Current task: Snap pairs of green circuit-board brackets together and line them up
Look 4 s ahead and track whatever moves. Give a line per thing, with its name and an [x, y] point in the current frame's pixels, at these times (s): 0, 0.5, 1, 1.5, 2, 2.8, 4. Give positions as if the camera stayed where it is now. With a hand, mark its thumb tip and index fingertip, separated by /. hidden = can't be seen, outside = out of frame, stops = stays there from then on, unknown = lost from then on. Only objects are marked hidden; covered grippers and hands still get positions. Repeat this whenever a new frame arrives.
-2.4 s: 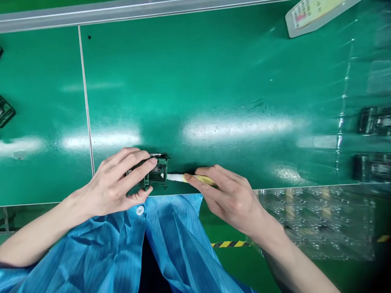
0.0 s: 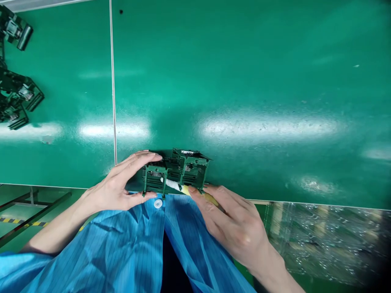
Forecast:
yellow and white cleaning stick: [186, 190] [174, 192] [288, 226] [291, 151] stops
green circuit-board bracket: [193, 168] [193, 168] [193, 168] [193, 174] [188, 178] [193, 180] [341, 166]
green circuit-board bracket: [155, 177] [157, 180] [157, 180] [156, 178] [161, 177] [164, 181] [166, 144]
left hand: [155, 195]/[157, 151] [156, 199]/[164, 157] [155, 198]/[163, 158] [154, 196]/[156, 154] [162, 199]/[163, 149] [163, 202]/[161, 145] [131, 131]/[138, 151]
right hand: [206, 195]/[192, 192] [188, 199]/[174, 190] [277, 203]/[262, 189] [204, 194]/[209, 149] [189, 198]/[206, 161] [195, 206]/[217, 166] unknown

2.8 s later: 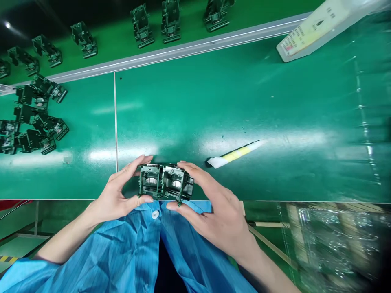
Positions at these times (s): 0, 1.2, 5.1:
green circuit-board bracket: [175, 183] [243, 159] hidden
green circuit-board bracket: [150, 181] [142, 150] hidden
green circuit-board bracket: [171, 20] [171, 20] [154, 14]
green circuit-board bracket: [218, 13] [218, 13] [188, 14]
left hand: [152, 199]/[146, 155] [125, 145]/[126, 152] unknown
right hand: [171, 197]/[177, 164] [245, 204]/[254, 215] [192, 26]/[197, 9]

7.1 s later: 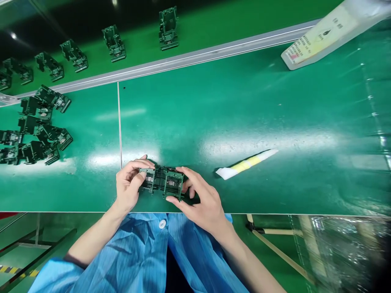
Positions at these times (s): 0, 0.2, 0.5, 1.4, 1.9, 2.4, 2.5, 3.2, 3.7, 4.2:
green circuit-board bracket: [148, 179] [148, 177] [145, 182] [138, 189] [141, 197] [151, 197] [151, 197] [158, 196] [162, 198] [156, 196]
green circuit-board bracket: [173, 183] [174, 183] [176, 200] [156, 205] [161, 215] [177, 204] [177, 205] [185, 201] [189, 203] [183, 202]
left hand: [145, 169]/[149, 169] [144, 173]/[145, 158] [140, 192]/[138, 162] [138, 200]/[135, 170] [143, 212]/[135, 175] [152, 211]/[145, 177] [152, 212]/[146, 178] [158, 213]/[155, 177] [162, 213]/[159, 178] [156, 211]/[151, 174]
right hand: [169, 192]/[177, 163] [168, 193]/[179, 162] [170, 212]/[185, 176] [152, 212]/[156, 187] [159, 222]/[157, 199] [173, 218]/[182, 188] [172, 219]/[183, 188] [178, 215]/[193, 184] [177, 222]/[195, 184] [173, 219]/[189, 184]

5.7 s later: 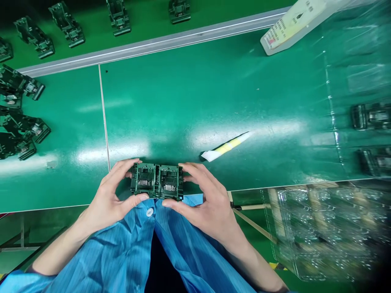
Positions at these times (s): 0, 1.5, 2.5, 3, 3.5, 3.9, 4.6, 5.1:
green circuit-board bracket: [145, 179] [128, 140] [291, 78] outside outside hidden hidden hidden
green circuit-board bracket: [170, 181] [191, 135] [344, 103] outside hidden hidden hidden hidden
green circuit-board bracket: [119, 16] [119, 16] [119, 16] [119, 16] [119, 16] [119, 16] [128, 22] [156, 125]
green circuit-board bracket: [179, 10] [179, 10] [179, 10] [179, 10] [179, 10] [179, 10] [183, 65] [187, 123]
left hand: [145, 190]/[141, 160] [102, 126]/[133, 126] unknown
right hand: [162, 198]/[174, 164] [221, 118]/[191, 124] [307, 109]/[343, 64] outside outside [238, 5]/outside [125, 26]/[127, 2] [176, 130]/[172, 103]

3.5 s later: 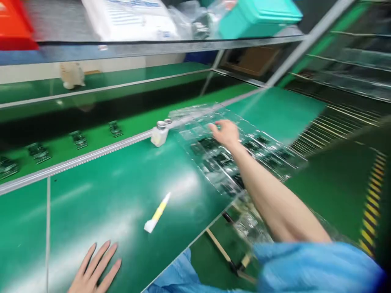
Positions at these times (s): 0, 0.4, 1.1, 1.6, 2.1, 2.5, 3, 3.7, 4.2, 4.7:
green circuit-board bracket: [78, 139] [78, 139] [65, 140] [90, 212] [76, 258] [75, 261] [74, 265] [70, 279] [64, 284] [70, 277]
green circuit-board bracket: [115, 129] [115, 129] [114, 160] [113, 202] [109, 241] [106, 250] [105, 251] [94, 267] [87, 275] [98, 263]
right hand: [204, 122]/[207, 124] [128, 133]/[126, 126] [68, 143]/[70, 132] [105, 211]/[98, 191] [102, 258]/[107, 218] [101, 263]/[103, 226] [99, 268]/[102, 229] [91, 288]/[91, 240] outside/[83, 249] outside/[98, 236]

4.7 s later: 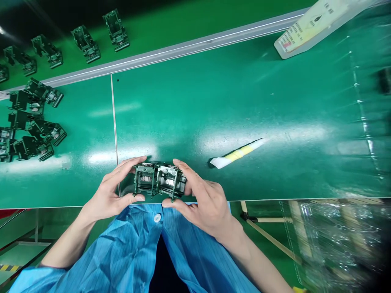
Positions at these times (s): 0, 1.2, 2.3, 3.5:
green circuit-board bracket: [145, 178] [150, 192] [149, 193] [149, 173]
green circuit-board bracket: [170, 181] [177, 187] [176, 193] [173, 174]
left hand: [144, 196]/[142, 158] [155, 211]/[153, 168] [146, 211]/[141, 172] [151, 187]/[148, 158]
right hand: [163, 200]/[175, 160] [177, 215]/[174, 161] [171, 219]/[184, 168] [166, 186]/[176, 154]

